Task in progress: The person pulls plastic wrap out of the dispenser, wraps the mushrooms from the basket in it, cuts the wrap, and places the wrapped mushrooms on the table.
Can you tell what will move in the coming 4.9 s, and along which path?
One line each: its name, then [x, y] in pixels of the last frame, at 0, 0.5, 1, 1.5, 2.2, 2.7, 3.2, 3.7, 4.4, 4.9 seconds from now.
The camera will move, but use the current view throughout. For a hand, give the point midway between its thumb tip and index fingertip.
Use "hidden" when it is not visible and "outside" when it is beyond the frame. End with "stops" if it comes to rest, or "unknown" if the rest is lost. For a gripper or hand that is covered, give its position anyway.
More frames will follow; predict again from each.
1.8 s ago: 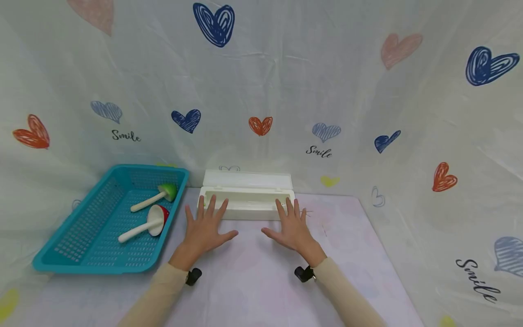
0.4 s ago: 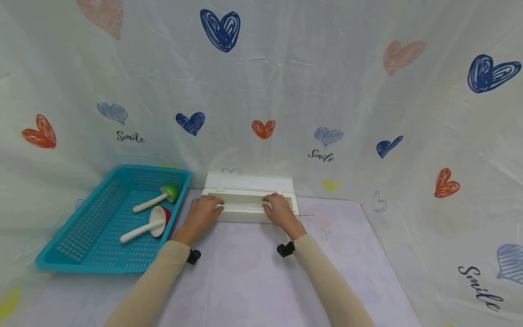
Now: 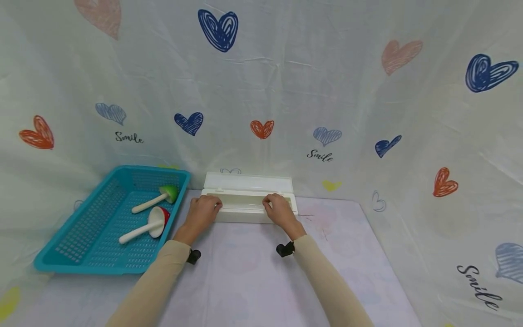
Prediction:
left hand: [217, 208] [215, 207] [216, 210] [216, 206] [216, 207] [216, 207] [217, 205] [217, 204] [217, 196] [216, 197]
right hand: [261, 205] [263, 205] [263, 204] [267, 214] [266, 208] [275, 203] [279, 213] [277, 213] [284, 198] [286, 200]

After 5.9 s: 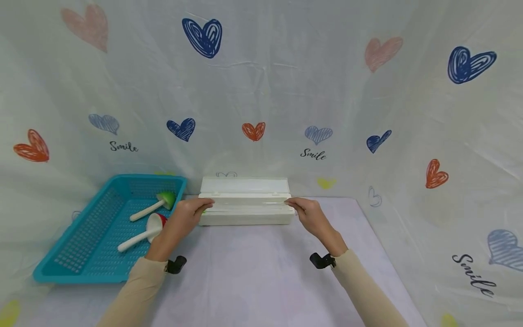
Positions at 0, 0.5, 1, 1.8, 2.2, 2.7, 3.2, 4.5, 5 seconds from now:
left hand: [207, 205] [207, 211] [211, 214] [225, 241] [226, 235] [213, 236] [196, 219] [203, 200] [203, 201]

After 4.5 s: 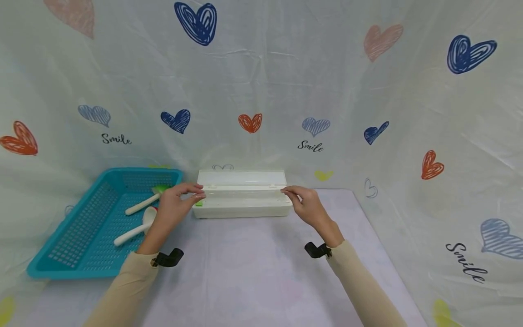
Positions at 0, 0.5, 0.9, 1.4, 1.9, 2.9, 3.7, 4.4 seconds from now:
clear plastic wrap sheet: [244, 194] [246, 196] [247, 215] [247, 233] [245, 235] [247, 240] stops
left hand: [199, 194] [199, 195] [201, 226] [209, 253] [212, 268] [213, 271] [223, 250] [213, 252]
right hand: [282, 193] [289, 191] [290, 221] [284, 250] [284, 257] [283, 263] [266, 245] [265, 253]

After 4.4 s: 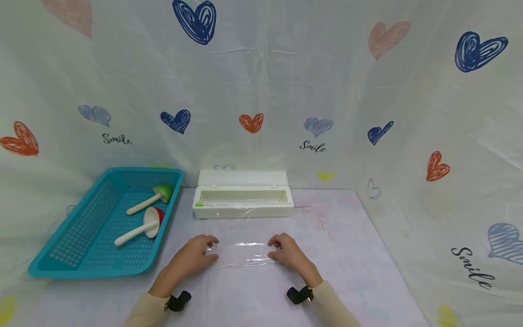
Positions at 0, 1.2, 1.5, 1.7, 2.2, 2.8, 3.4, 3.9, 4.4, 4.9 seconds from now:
red-capped toy mushroom: [145, 225] [145, 225] [145, 225] [145, 225] [145, 225] [149, 226] [141, 213] [148, 195] [199, 199] [242, 220]
left hand: [214, 254] [138, 200] [128, 204] [129, 208] [137, 221] [144, 226] [134, 214] [143, 196] [194, 200] [239, 222]

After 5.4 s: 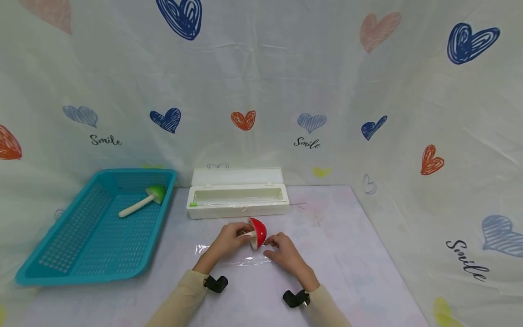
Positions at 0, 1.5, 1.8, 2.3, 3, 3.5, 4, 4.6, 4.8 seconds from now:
clear plastic wrap sheet: [240, 252] [243, 243] [243, 243] [240, 237] [241, 248] [242, 245] [240, 244] [243, 248] [240, 244]
left hand: [251, 237] [253, 241] [253, 243] [253, 242] [254, 244] [254, 243] [253, 242] [247, 239] [235, 244]
right hand: [262, 253] [280, 257] [278, 250] [265, 227] [281, 248] [277, 252] [266, 238] [253, 235] [253, 234]

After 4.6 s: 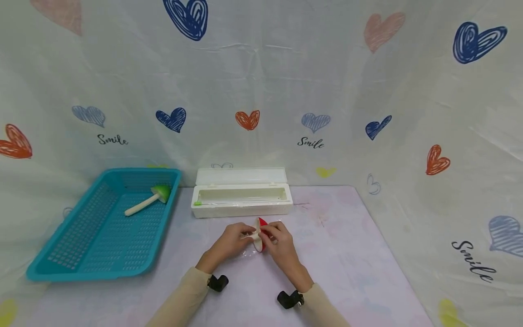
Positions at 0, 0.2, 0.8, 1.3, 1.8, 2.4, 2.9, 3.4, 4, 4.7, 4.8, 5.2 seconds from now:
red-capped toy mushroom: [256, 235] [252, 236] [251, 236] [251, 235] [252, 234] [253, 230] [252, 224] [249, 219] [254, 215] [256, 203] [256, 201] [256, 193]
clear plastic wrap sheet: [247, 247] [244, 243] [235, 239] [237, 232] [244, 231] [245, 228] [244, 223] [239, 217] [238, 214] [244, 205] [244, 204] [244, 197]
left hand: [251, 238] [239, 243] [213, 265] [219, 240] [230, 227] [236, 237] [230, 232] [230, 228] [234, 224] [236, 215] [236, 211] [232, 201]
right hand: [257, 234] [257, 233] [255, 232] [253, 232] [254, 232] [255, 227] [255, 227] [252, 219] [257, 218] [257, 202] [257, 200] [257, 195]

